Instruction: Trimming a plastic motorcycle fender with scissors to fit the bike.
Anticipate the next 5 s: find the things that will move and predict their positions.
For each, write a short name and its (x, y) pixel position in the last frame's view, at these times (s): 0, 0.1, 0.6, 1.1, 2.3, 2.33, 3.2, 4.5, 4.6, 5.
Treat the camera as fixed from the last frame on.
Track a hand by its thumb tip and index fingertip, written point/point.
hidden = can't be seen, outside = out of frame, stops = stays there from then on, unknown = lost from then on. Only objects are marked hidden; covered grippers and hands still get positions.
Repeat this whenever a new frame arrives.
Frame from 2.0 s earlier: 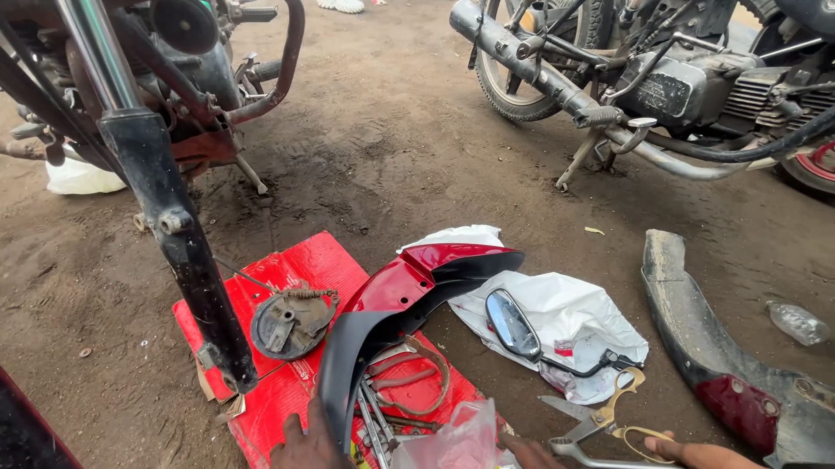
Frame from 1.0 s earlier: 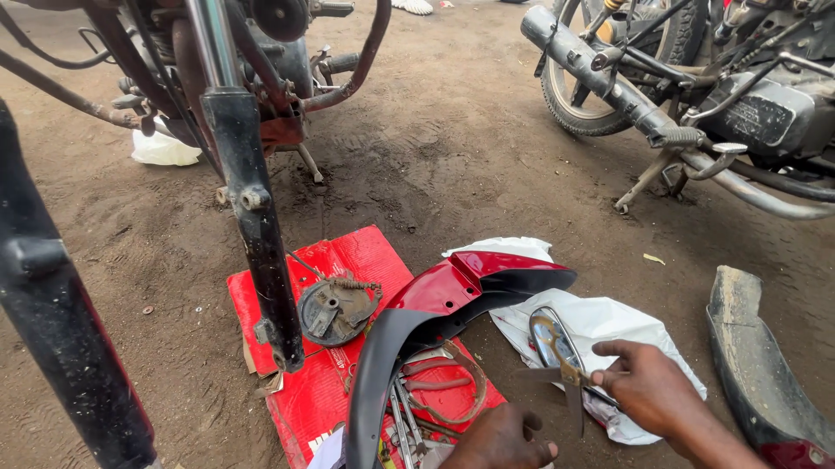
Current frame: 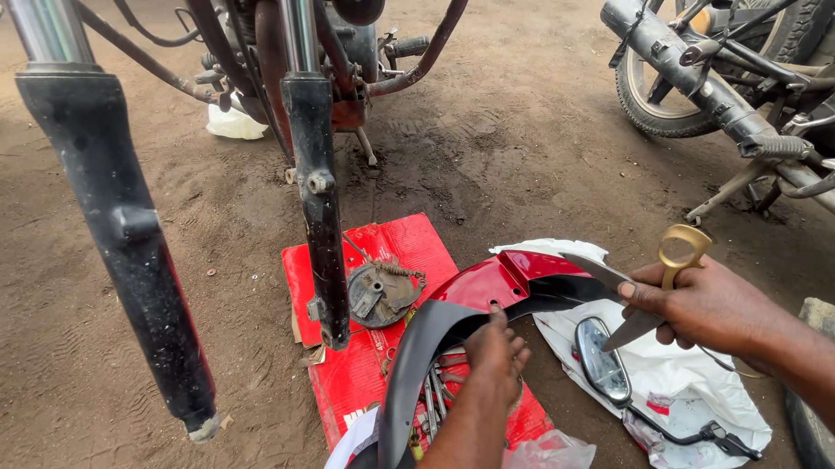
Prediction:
red and black motorcycle fender: (459, 300) (465, 290) (498, 243) (471, 234) (430, 252) (433, 255) (440, 279) (441, 306) (437, 305) (432, 310)
large brass-handled scissors: (650, 300) (646, 295) (654, 306) (632, 297) (604, 343) (608, 355) (554, 331) (565, 349) (548, 353) (607, 402)
left hand: (499, 311)/(510, 321) (486, 295)/(492, 307) (528, 266)/(530, 262) (545, 258)/(550, 248) (516, 287)/(526, 311) (518, 285)/(526, 313) (515, 298)/(528, 330) (516, 316)/(517, 331) (513, 310)/(508, 333) (515, 314)/(523, 326)
right hand: (615, 287)/(629, 302) (612, 281)/(624, 296) (645, 321)/(668, 326) (671, 322)/(651, 289) (559, 332)/(593, 355) (558, 330)/(582, 350) (578, 360)/(586, 366) (558, 373)/(583, 395) (557, 376)/(579, 400) (567, 358)/(554, 367)

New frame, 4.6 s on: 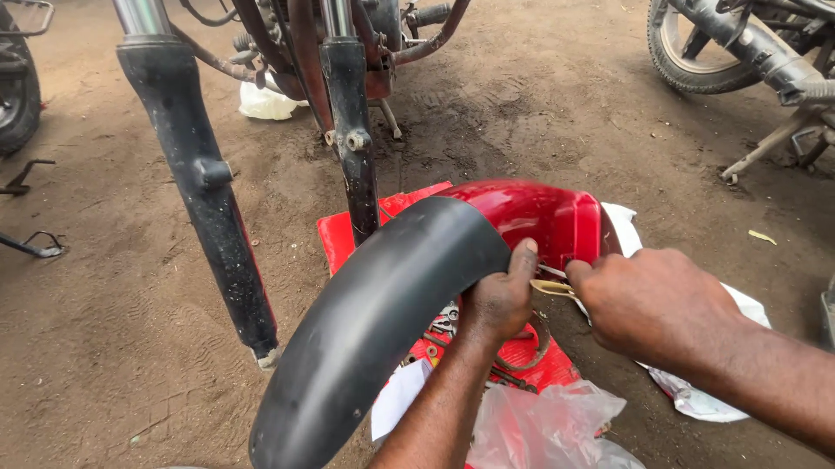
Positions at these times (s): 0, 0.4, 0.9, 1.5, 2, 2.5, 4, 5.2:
red and black motorcycle fender: (459, 237) (455, 239) (458, 221) (457, 230) (448, 225) (450, 226) (464, 236) (454, 208)
large brass-handled scissors: (564, 283) (618, 320) (581, 270) (561, 281) (615, 299) (564, 267) (580, 266) (652, 292)
left hand: (530, 244)/(526, 268) (531, 245)/(539, 259) (534, 229)/(541, 250) (534, 240)/(534, 262) (524, 229)/(535, 253) (531, 229)/(536, 252) (547, 240)/(550, 251) (537, 209)/(551, 234)
right hand: (572, 300)/(592, 323) (581, 283)/(569, 292) (612, 280)/(600, 265) (607, 301)/(604, 286) (572, 256)/(553, 272) (599, 283)/(604, 269) (598, 282)/(629, 303) (588, 260)/(632, 286)

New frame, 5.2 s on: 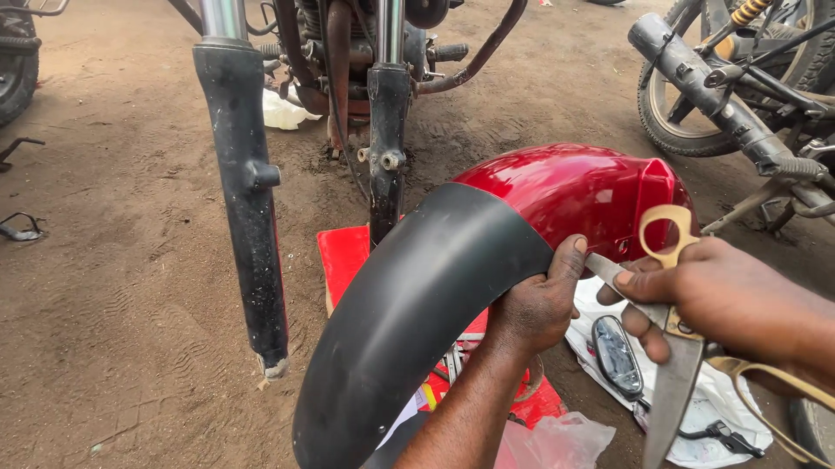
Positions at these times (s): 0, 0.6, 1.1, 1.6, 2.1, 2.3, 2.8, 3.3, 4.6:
red and black motorcycle fender: (496, 228) (502, 235) (494, 241) (490, 221) (509, 211) (503, 213) (503, 222) (515, 226) (509, 209)
large brass-handled scissors: (681, 327) (647, 270) (607, 278) (745, 256) (675, 271) (663, 275) (622, 283) (634, 271) (726, 275)
left hand: (581, 237)/(588, 262) (585, 247)/(587, 271) (581, 249)/(590, 267) (560, 218)/(572, 216) (596, 228)/(604, 243) (597, 235)/(602, 246) (595, 239)/(599, 266) (599, 248)/(608, 264) (591, 223)/(598, 216)
right hand: (621, 291)/(660, 320) (639, 293)/(658, 287) (617, 296)/(644, 318) (712, 265)/(680, 273) (663, 297)/(679, 307) (644, 292)/(664, 299) (650, 291)/(688, 314) (634, 289)/(668, 319) (694, 281)/(714, 323)

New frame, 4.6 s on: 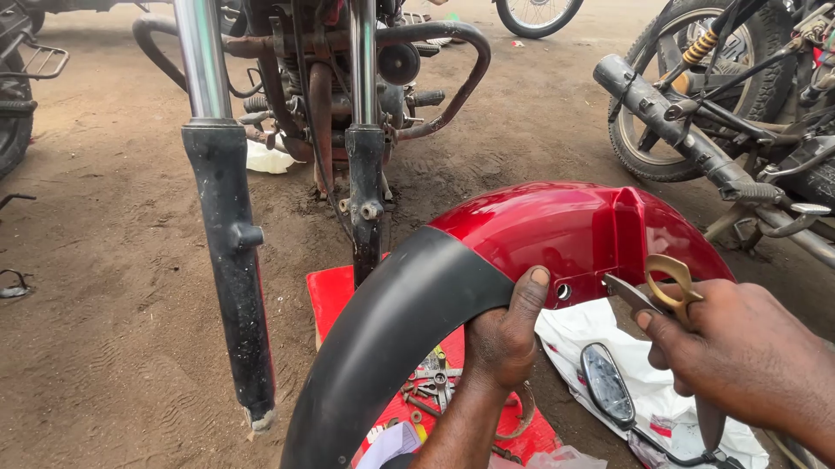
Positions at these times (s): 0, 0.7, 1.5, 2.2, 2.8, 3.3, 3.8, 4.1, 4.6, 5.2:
red and black motorcycle fender: (470, 261) (451, 285) (448, 292) (443, 290) (448, 287) (435, 290) (443, 275) (457, 270) (448, 271) (430, 281)
large brass-handled scissors: (676, 313) (643, 357) (632, 358) (614, 339) (601, 309) (573, 287) (567, 303) (634, 318) (601, 301) (618, 329)
left hand: (545, 274)/(552, 264) (566, 301)/(574, 291) (555, 306)/(567, 297) (553, 297)/(564, 292) (560, 292)/(568, 282) (541, 296)/(547, 286) (548, 298)/(554, 288) (562, 301)/(568, 284) (562, 304)/(560, 281) (529, 289)/(521, 267)
right hand: (648, 319)/(670, 359) (601, 314)/(607, 335) (585, 316)/(593, 338) (570, 308)/(575, 340) (600, 321)/(599, 295) (602, 305)/(587, 289) (608, 312)/(602, 296) (606, 304)/(613, 311) (597, 321)/(599, 313) (596, 295)/(590, 299)

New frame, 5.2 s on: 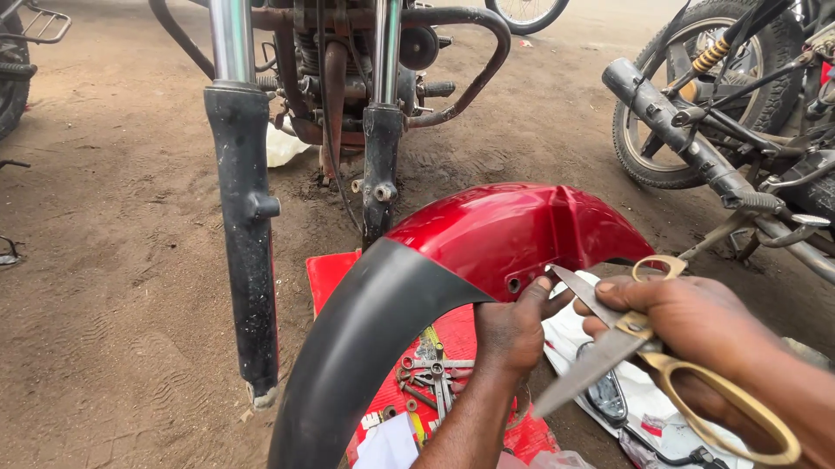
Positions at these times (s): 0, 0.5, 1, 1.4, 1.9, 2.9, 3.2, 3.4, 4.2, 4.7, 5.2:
red and black motorcycle fender: (441, 267) (462, 265) (463, 269) (458, 270) (456, 279) (445, 278) (441, 260) (427, 265) (463, 267) (449, 258) (447, 274)
large brass-handled scissors: (634, 327) (597, 291) (634, 294) (639, 331) (578, 321) (602, 299) (611, 333) (610, 333) (639, 344) (610, 311) (565, 303)
left hand: (543, 282)/(535, 259) (574, 288)/(573, 262) (572, 294)/(572, 264) (567, 297)/(565, 267) (565, 309)/(568, 294) (553, 301)/(553, 288) (545, 298)/(548, 288) (533, 292)/(535, 286) (562, 310)/(557, 290) (552, 308)/(553, 293) (554, 311)/(557, 303)
right hand: (614, 290)/(606, 295) (649, 313)/(636, 296) (613, 301)/(614, 298) (610, 299)/(616, 305) (624, 332)/(617, 320) (597, 309)/(589, 300) (588, 300)/(589, 302) (585, 298)/(580, 301) (602, 318)/(609, 324) (593, 315)/(585, 304) (596, 324)/(589, 318)

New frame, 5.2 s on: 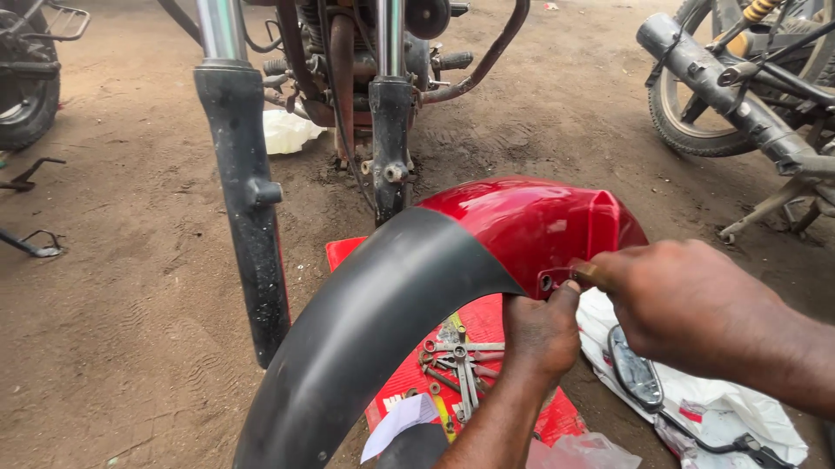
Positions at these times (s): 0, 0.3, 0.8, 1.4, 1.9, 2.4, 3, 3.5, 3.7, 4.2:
red and black motorcycle fender: (459, 248) (465, 244) (475, 242) (451, 245) (445, 245) (449, 245) (446, 258) (458, 251) stops
large brass-handled scissors: (587, 272) (654, 335) (667, 338) (651, 290) (621, 289) (604, 277) (686, 307) (569, 288) (646, 313) (646, 322)
left hand: (576, 281)/(579, 273) (581, 287)/(584, 271) (587, 295)/(586, 277) (561, 276)/(559, 270) (560, 281)/(568, 283) (560, 283)/(561, 271) (549, 276)/(551, 285) (568, 283)/(563, 264) stops
right hand: (622, 293)/(614, 287) (622, 303)/(626, 311) (631, 300)/(629, 307) (633, 310)/(639, 308) (608, 286)/(605, 285) (595, 295)/(602, 300) (650, 287)/(653, 284) (618, 295)/(594, 275) (604, 289)/(607, 292) (617, 280)/(620, 271)

